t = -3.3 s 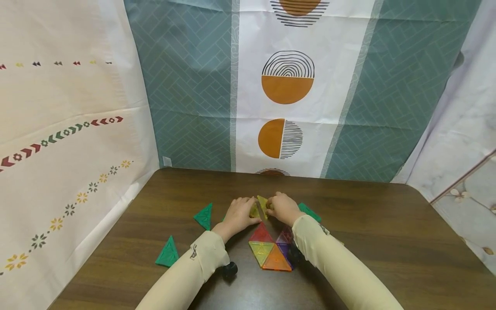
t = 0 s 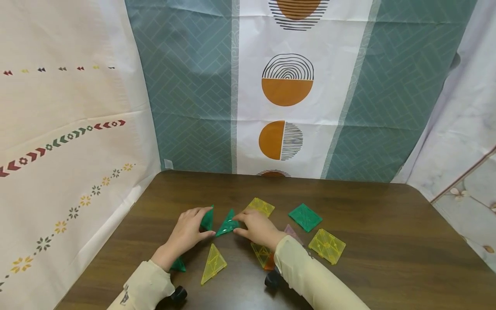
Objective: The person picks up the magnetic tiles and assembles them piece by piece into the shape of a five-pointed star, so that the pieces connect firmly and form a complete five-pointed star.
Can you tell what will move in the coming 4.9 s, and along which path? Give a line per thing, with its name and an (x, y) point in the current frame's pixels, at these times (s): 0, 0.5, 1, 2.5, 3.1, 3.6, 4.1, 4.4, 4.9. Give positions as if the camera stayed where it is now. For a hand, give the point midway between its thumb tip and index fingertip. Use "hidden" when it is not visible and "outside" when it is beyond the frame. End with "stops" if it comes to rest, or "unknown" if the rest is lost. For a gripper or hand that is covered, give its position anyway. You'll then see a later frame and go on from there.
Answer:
left hand: (211, 221) (210, 222) (214, 226) (209, 224) (196, 236) (188, 247) (185, 251) (184, 254) (188, 261)
right hand: (231, 227) (229, 232) (229, 231) (227, 229) (219, 242) (213, 254) (212, 263) stops

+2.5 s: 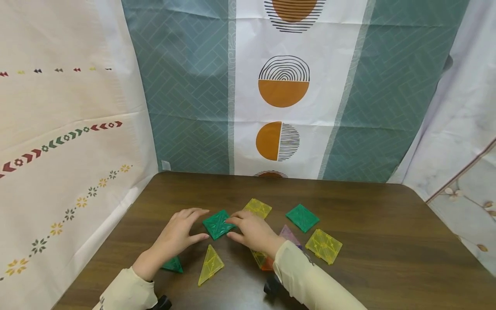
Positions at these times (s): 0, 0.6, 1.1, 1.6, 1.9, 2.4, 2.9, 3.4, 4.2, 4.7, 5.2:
green triangular magnetic tile: (174, 265) (174, 265) (174, 265) (172, 258) (173, 258) (176, 264) (183, 265) (195, 268) (207, 268) (208, 264) (207, 259)
yellow triangular magnetic tile: (211, 264) (211, 264) (211, 264) (208, 264) (209, 263) (211, 264) (215, 265) (217, 265) (218, 265) (220, 263) (219, 255)
left hand: (206, 225) (193, 237) (185, 248) (182, 252) (181, 255) (185, 262) (194, 266) (205, 269) (215, 270) (217, 263) (224, 243)
right hand: (224, 230) (216, 243) (210, 255) (209, 264) (210, 265) (212, 264) (216, 264) (218, 264) (218, 264) (224, 261) (237, 254)

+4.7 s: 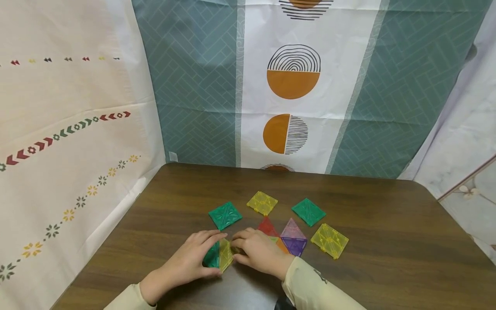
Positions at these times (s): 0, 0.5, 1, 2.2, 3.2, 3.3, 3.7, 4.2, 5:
yellow triangular magnetic tile: (226, 256) (225, 240) stops
left hand: (222, 254) (229, 235) (245, 234) (268, 247) (268, 244) (268, 244) (260, 232) (256, 230) (255, 225)
right hand: (229, 252) (242, 246) (262, 237) (296, 237) (297, 231) (297, 232) (298, 233) (295, 234) (299, 229)

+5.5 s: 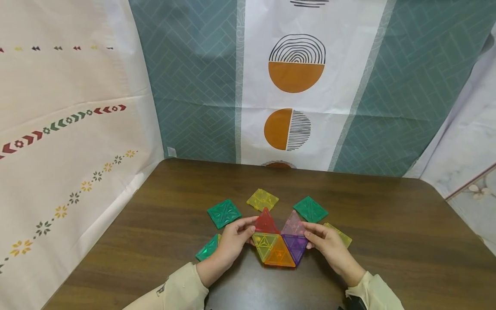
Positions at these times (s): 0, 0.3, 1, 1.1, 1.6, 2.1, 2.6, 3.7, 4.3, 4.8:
multicolored five-triangle tile assembly: (280, 240) (281, 241) (282, 246) (282, 246) (283, 251) (283, 252) (283, 252) (283, 254) (282, 249) (281, 243)
left hand: (255, 223) (256, 223) (259, 228) (260, 229) (264, 233) (270, 239) (272, 246) (274, 259) (273, 253) (272, 246)
right hand: (301, 228) (300, 229) (297, 230) (297, 231) (294, 234) (292, 235) (292, 238) (287, 254) (287, 249) (287, 242)

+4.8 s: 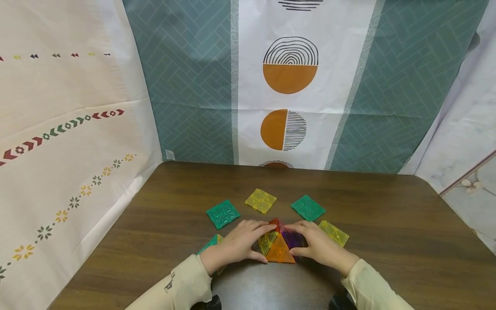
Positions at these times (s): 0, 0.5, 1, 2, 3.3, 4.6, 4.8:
yellow triangular magnetic tile: (267, 201) (267, 201) (267, 201) (267, 201) (266, 202) (267, 194) (268, 192)
multicolored five-triangle tile assembly: (279, 241) (279, 234) (278, 230) stops
left hand: (270, 244) (269, 238) (269, 233) (262, 215) (257, 203) (261, 193) (260, 189)
right hand: (284, 240) (283, 233) (283, 229) (284, 218) (270, 195) (270, 186) (269, 184)

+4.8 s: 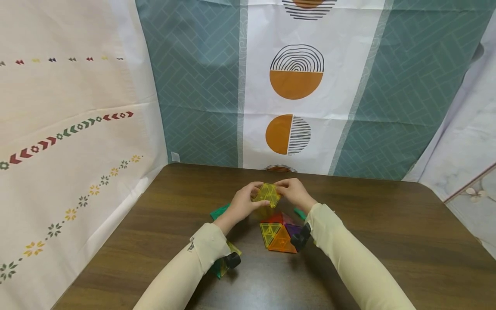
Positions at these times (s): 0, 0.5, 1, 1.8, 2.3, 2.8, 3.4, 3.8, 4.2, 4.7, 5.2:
yellow triangular magnetic tile: (263, 195) (261, 193) (261, 200) (264, 212) stops
yellow triangular magnetic tile: (273, 195) (272, 193) (272, 198) (273, 207) stops
green two-triangle tile square: (300, 214) (300, 214) (300, 214) (300, 214) (300, 214) (300, 214) (300, 214) (300, 214) (300, 214) (316, 211) (320, 212)
left hand: (264, 192) (254, 187) (255, 195) (256, 204) (258, 203) (257, 195) (270, 190) (287, 198) (298, 207) (306, 214) (309, 217)
right hand: (273, 187) (272, 185) (271, 191) (270, 201) (270, 204) (273, 200) (284, 193) (295, 194) (304, 197) (314, 206) (319, 210)

